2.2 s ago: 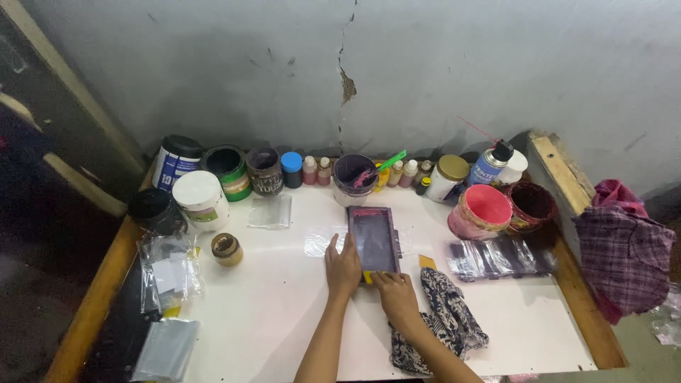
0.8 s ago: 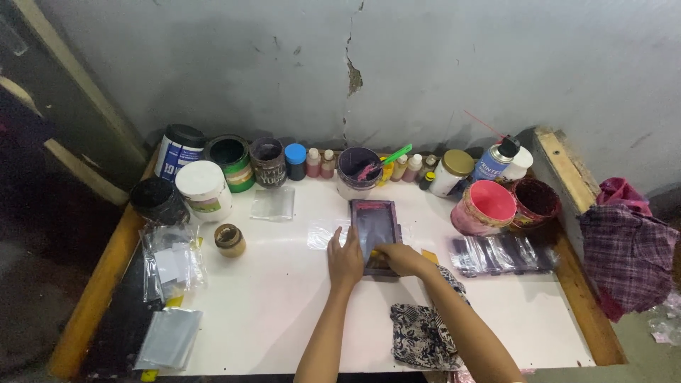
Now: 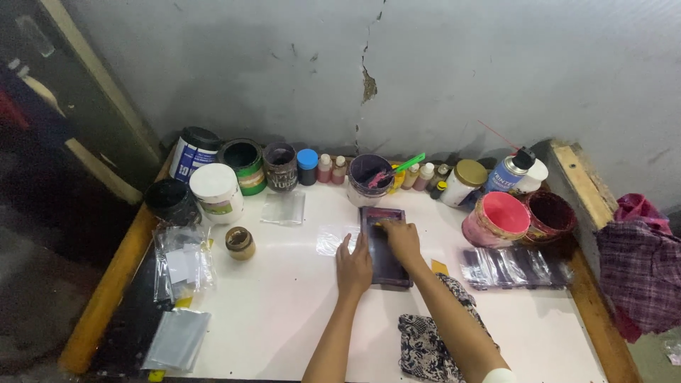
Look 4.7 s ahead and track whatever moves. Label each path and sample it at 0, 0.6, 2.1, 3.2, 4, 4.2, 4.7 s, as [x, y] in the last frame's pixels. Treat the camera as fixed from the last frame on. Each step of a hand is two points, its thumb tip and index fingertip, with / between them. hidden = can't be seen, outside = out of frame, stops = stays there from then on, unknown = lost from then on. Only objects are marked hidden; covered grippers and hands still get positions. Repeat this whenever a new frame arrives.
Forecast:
yellow ink-stained squeegee: [384, 223] [383, 264] [384, 269] [386, 264] [383, 223] [379, 236] [384, 265]
left hand: [366, 253]/[366, 235] [367, 253]/[368, 236] [367, 262]/[368, 234] [398, 288]/[365, 247] stops
right hand: [387, 227]/[380, 223] [391, 269]/[381, 264] [394, 273]/[381, 272] [383, 266]/[379, 262] [388, 228]/[376, 221] [386, 244]/[375, 233] [391, 268]/[383, 265]

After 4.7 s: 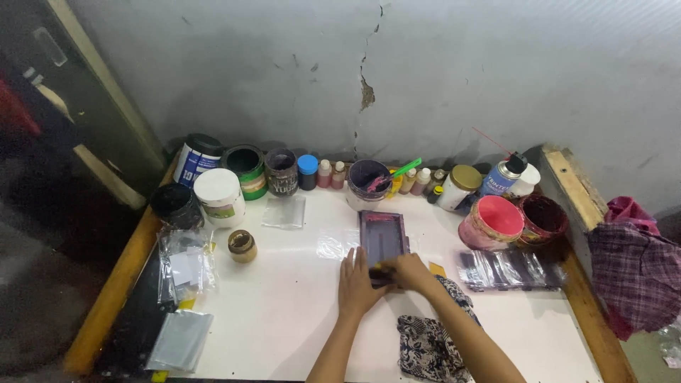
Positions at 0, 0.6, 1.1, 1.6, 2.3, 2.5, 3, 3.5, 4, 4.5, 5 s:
yellow ink-stained squeegee: [382, 268] [375, 237] [381, 265] [382, 229] [384, 267] [384, 275] [392, 279] stops
black-and-white patterned rag: [434, 336] [434, 336] [434, 336] [434, 336] [434, 336] [434, 336] [434, 336] [472, 358] [478, 351] stops
left hand: [396, 286]/[363, 247] [396, 286]/[362, 248] [396, 287]/[362, 247] [396, 285]/[361, 248] [393, 286]/[362, 246] [392, 287]/[363, 248] [395, 294]/[360, 247] [441, 329]/[440, 313] [449, 308]/[444, 308] [459, 317]/[445, 321] [443, 306]/[445, 298]
right hand: [388, 271]/[380, 268] [380, 241]/[369, 235] [384, 274]/[381, 270] [390, 234]/[380, 227] [388, 285]/[381, 264] [388, 282]/[382, 271] [406, 280]/[407, 264] [440, 302]/[443, 290] [475, 295]/[466, 285] [477, 294]/[468, 288] [473, 308]/[471, 298]

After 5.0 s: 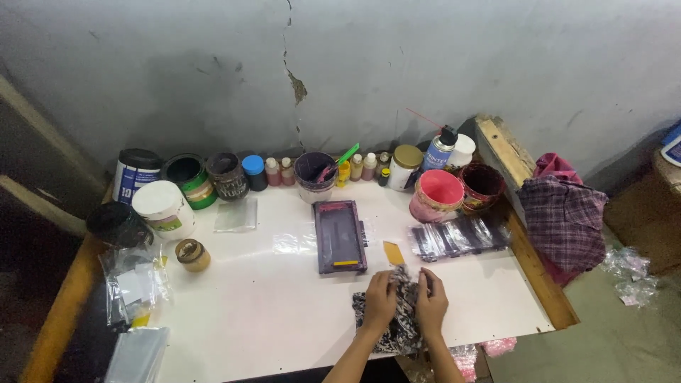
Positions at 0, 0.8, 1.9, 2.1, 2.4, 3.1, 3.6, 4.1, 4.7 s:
black-and-white patterned rag: [402, 313] [393, 309] [384, 277] [384, 277] [384, 278] [384, 287] [384, 299] [393, 322] [393, 318]
left hand: [395, 280]/[396, 272] [387, 283]/[390, 279] [392, 296]/[390, 277] [393, 297]/[388, 277] [392, 298]/[388, 277] [390, 301]/[384, 280] [389, 308]/[388, 295] [380, 317]/[390, 305] [382, 317]/[388, 311]
right hand: [422, 277]/[421, 269] [408, 250]/[409, 255] [379, 241]/[374, 235] [378, 243]/[372, 237] [375, 245]/[368, 240] [381, 249]/[370, 246] [387, 256]/[382, 252] [395, 294]/[398, 280] [403, 295]/[405, 283]

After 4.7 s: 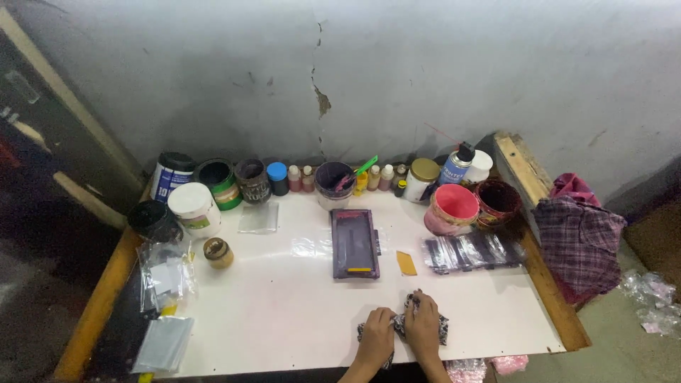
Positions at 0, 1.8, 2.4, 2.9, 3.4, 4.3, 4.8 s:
black-and-white patterned rag: [399, 324] [407, 314] [410, 317] [404, 310] [410, 313] [424, 298] [424, 298]
right hand: [411, 304]/[414, 293] [402, 315]/[406, 305] [414, 308]/[417, 305] [420, 290]/[426, 290] [421, 281]/[425, 270] [391, 268]/[389, 251] [392, 268]/[389, 250]

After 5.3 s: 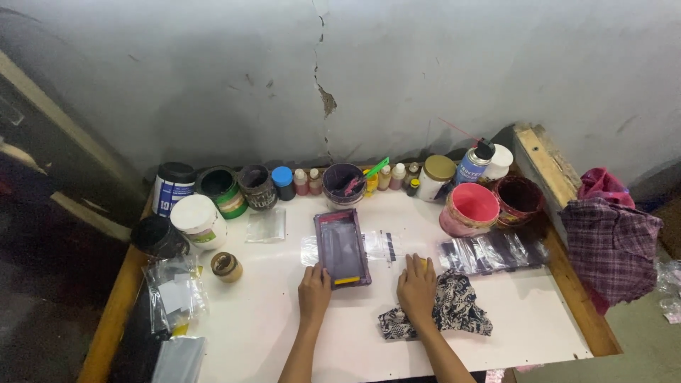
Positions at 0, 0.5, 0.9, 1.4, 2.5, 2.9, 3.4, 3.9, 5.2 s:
clear plastic strip with printed marks: [365, 247] [365, 247] [365, 247] [360, 247] [379, 249] stops
left hand: [324, 271]/[322, 263] [316, 274]/[313, 266] [317, 277]/[313, 268] [318, 278]/[314, 269] [335, 269]/[332, 262] [335, 270]/[330, 257] [336, 272]/[331, 258] [337, 272]/[330, 258] [364, 298]/[328, 248]
right hand: [403, 271]/[408, 255] [401, 271]/[403, 253] [402, 270]/[402, 254] [402, 270]/[402, 255] [413, 267]/[422, 253] [413, 266]/[421, 253] [385, 284]/[383, 275] [383, 285]/[380, 277] [393, 282]/[391, 273]

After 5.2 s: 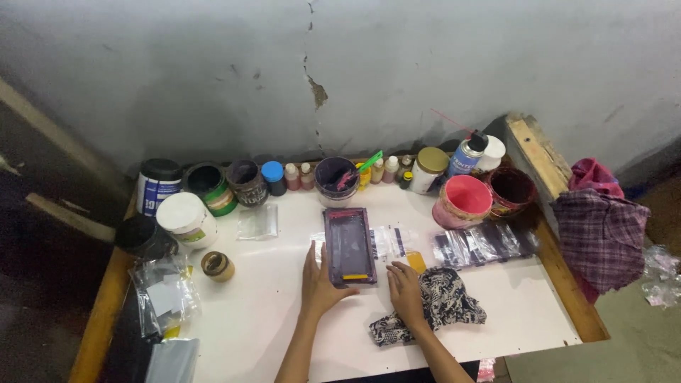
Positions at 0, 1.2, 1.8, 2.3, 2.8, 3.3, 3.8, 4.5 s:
yellow ink-stained squeegee: [355, 277] [355, 277] [355, 277] [355, 277] [355, 277] [355, 277] [345, 275] [341, 220]
black-and-white patterned rag: [434, 305] [426, 320] [416, 313] [415, 303] [417, 299] [412, 310] stops
right hand: [389, 275]/[386, 266] [435, 284]/[436, 297] [396, 280]/[397, 268] [389, 278]/[383, 272] [393, 275]/[385, 272] [396, 272]/[404, 281] [357, 284]/[357, 273] [349, 222]/[350, 220]

